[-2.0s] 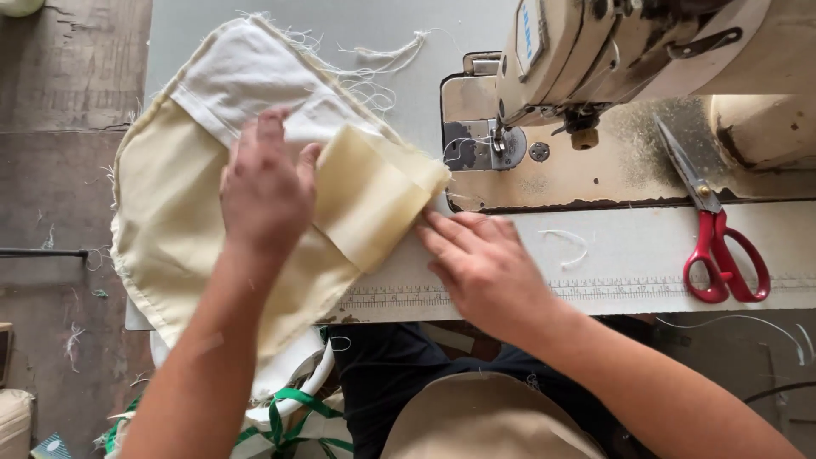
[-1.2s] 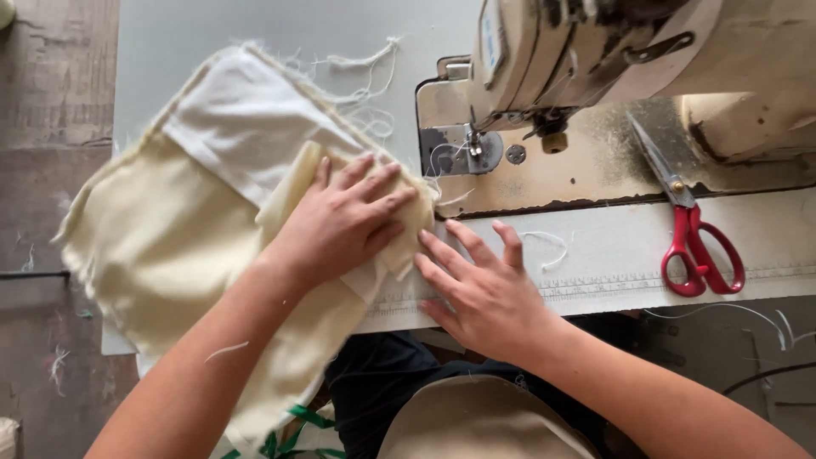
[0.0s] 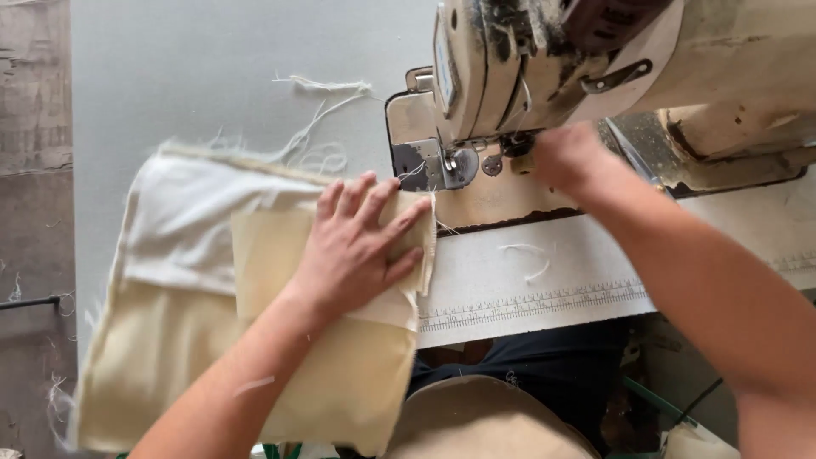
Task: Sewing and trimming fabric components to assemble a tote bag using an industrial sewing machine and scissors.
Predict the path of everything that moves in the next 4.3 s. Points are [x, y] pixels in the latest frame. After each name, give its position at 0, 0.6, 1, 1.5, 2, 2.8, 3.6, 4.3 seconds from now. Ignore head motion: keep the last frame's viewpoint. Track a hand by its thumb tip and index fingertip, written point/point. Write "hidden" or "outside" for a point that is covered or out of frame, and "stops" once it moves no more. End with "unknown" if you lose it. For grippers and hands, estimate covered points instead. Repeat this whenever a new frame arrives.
cream and white fabric bag piece: [249, 293] [275, 312] [299, 314] [346, 308] [330, 301] [345, 303] [325, 314] [329, 320]
left hand: [417, 251]/[422, 199] [397, 236]/[377, 170] [278, 264]/[265, 254] [528, 360]/[487, 305] [401, 315]/[398, 308] [360, 241]/[370, 210] [396, 207]/[405, 171] [364, 249]/[369, 232]
right hand: [532, 157]/[532, 160] [454, 274]/[434, 251] [469, 283]/[466, 274] [584, 242]/[584, 229] [504, 300]/[501, 270] [530, 259]/[523, 242] [597, 281]/[600, 251] [543, 147]/[546, 158]

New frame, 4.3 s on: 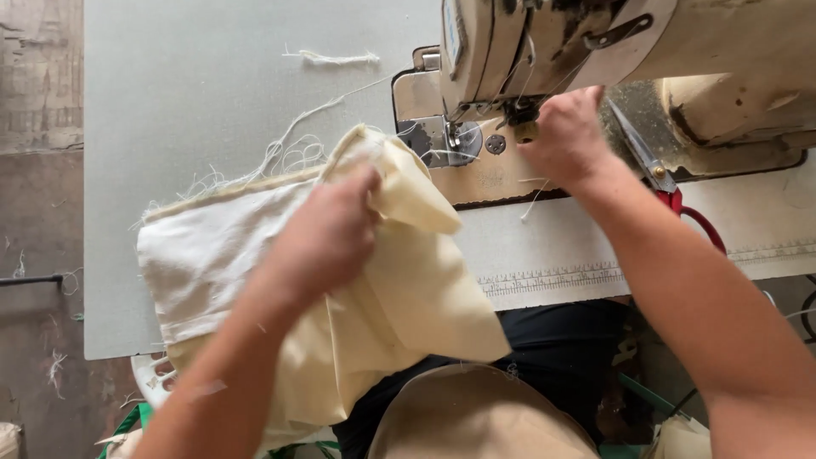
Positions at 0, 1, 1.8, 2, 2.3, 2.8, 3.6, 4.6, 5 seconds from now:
cream and white fabric bag piece: [331, 287] [310, 275] [291, 302] [284, 310] [292, 312] [291, 303] [288, 300] [278, 302] [281, 300]
red-handled scissors: [663, 182] [663, 182] [663, 182] [663, 182] [663, 182] [659, 182] [658, 236] [488, 332] [493, 336]
left hand: [368, 219]/[373, 203] [315, 157]/[350, 116] [389, 220]/[385, 169] [404, 234]/[384, 177] [412, 231]/[422, 201] [442, 247]/[433, 191] [435, 246]/[428, 192] [422, 251]/[408, 198] [423, 251]/[408, 198]
right hand: [547, 129]/[549, 139] [432, 233]/[423, 199] [425, 266]/[412, 225] [442, 292]/[432, 254] [455, 296]/[447, 260] [633, 230]/[644, 197] [684, 301]/[666, 296] [473, 388]/[512, 400] [473, 393]/[517, 403]

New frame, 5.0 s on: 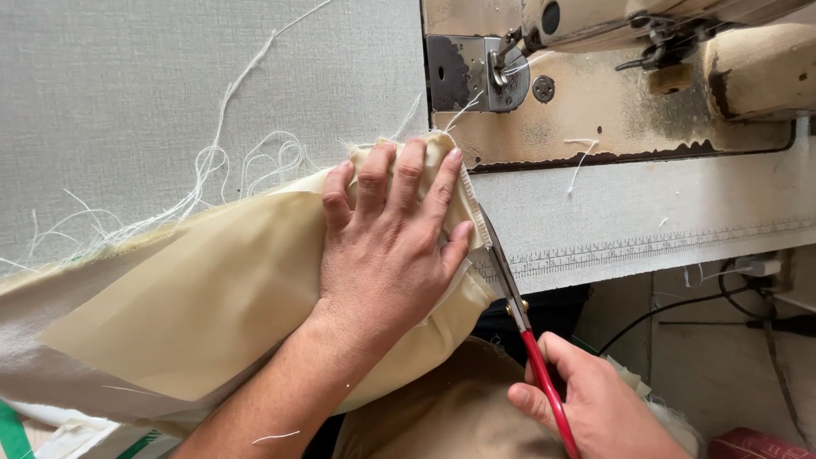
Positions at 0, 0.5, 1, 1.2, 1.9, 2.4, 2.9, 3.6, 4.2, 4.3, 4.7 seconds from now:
cream and white fabric bag piece: [261, 293] [272, 291] [273, 290] [273, 286] [271, 280] [270, 281] [271, 275] stops
red-handled scissors: [522, 321] [526, 324] [525, 326] [523, 322] [518, 309] [514, 294] [510, 284] [510, 265] [513, 253] [514, 248] [517, 246]
left hand: [465, 225]/[453, 152] [467, 226]/[450, 152] [470, 224]/[453, 152] [469, 226]/[452, 151] [468, 223]/[448, 144] [469, 225]/[442, 138] [469, 224]/[440, 137] [466, 225]/[434, 134] stops
right hand: [501, 386]/[547, 392] [496, 390]/[561, 394] [497, 393]/[562, 396] [496, 392]/[559, 394] [490, 378]/[554, 383] [481, 366]/[550, 364] [479, 357]/[543, 359] [476, 334]/[530, 325] [481, 325]/[543, 315] [480, 321]/[544, 310] [492, 317]/[554, 307]

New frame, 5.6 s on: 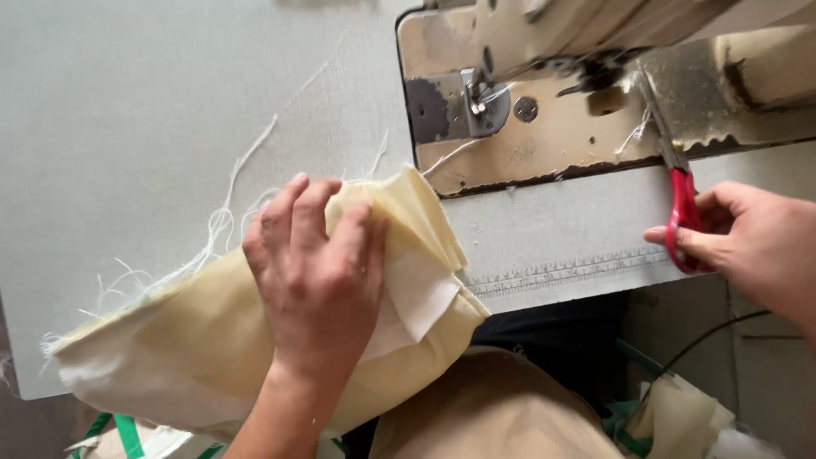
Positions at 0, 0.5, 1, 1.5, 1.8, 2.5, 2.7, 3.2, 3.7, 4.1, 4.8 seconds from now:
cream and white fabric bag piece: [274, 319] [313, 356] [302, 359] [292, 372] [284, 395] [447, 416] [446, 400] [434, 380] [427, 352] [433, 347] [432, 364]
red-handled scissors: [675, 159] [691, 125] stops
left hand: [379, 216]/[360, 211] [461, 256]/[410, 192] [369, 208]/[306, 123] [300, 290]/[302, 222] [294, 313]/[301, 238] [577, 330]/[540, 335] [536, 309]/[541, 292] [546, 281]/[530, 289] [498, 257]/[482, 240] [524, 308]/[501, 259] [559, 323]/[518, 330]
right hand: [652, 232]/[674, 228] [457, 238]/[455, 234] [416, 270]/[418, 243] [419, 244]/[391, 207] [357, 286]/[343, 287] [579, 299]/[561, 323] [579, 291]/[574, 324] [553, 270]/[549, 298] [560, 245]/[553, 240] [592, 259]/[582, 242] [590, 240]/[581, 227]

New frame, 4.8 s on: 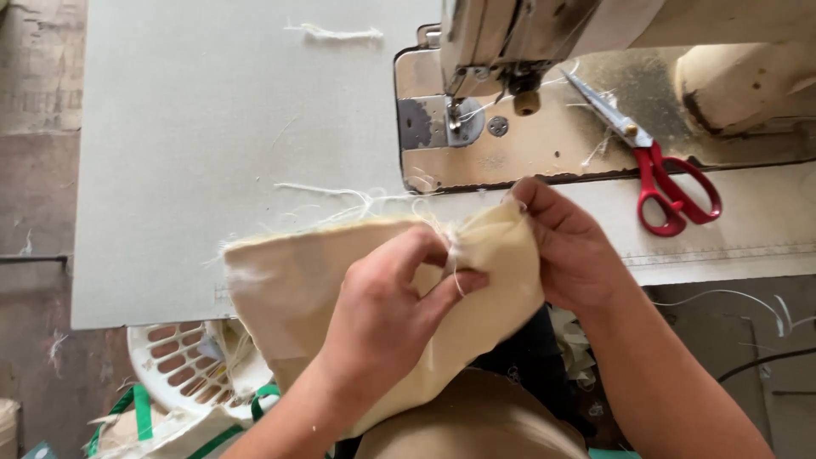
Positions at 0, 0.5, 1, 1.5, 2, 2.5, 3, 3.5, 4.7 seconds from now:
cream and white fabric bag piece: [376, 306] [385, 310] [369, 325] [347, 336] [368, 338] [390, 335] [386, 329] stops
red-handled scissors: [640, 140] [640, 140] [640, 140] [640, 140] [640, 140] [633, 133] [603, 266] [538, 304] [520, 300]
left hand: [476, 273]/[441, 275] [445, 269]/[429, 254] [403, 277]/[398, 249] [440, 273]/[372, 284] [459, 258]/[443, 259] [438, 257]/[451, 261] [435, 254]/[445, 252] [429, 257]/[441, 256] [427, 264]/[430, 263]
right hand: [521, 219]/[517, 210] [505, 220]/[494, 193] [481, 241]/[464, 229] [453, 257]/[450, 260] [469, 255]/[467, 266] [559, 117]/[598, 86] [519, 246]/[518, 248] [466, 280]/[483, 298] [455, 281]/[468, 303]

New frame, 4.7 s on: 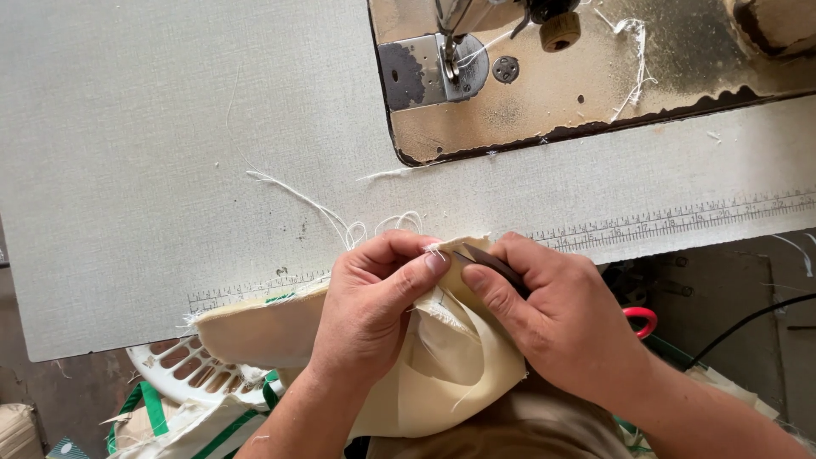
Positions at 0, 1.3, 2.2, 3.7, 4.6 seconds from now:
cream and white fabric bag piece: [389, 344] [386, 344] [381, 341] [375, 345] [357, 361]
red-handled scissors: [555, 293] [544, 293] [683, 174] [686, 106] [686, 106]
left hand: [437, 258]/[440, 255] [438, 262]/[440, 257] [405, 245]/[411, 244] [415, 268]/[423, 257] [418, 382]/[438, 365]
right hand: [472, 274]/[489, 297] [467, 269]/[489, 296] [578, 112]/[591, 104] [451, 264]/[426, 237] [481, 345]/[487, 341]

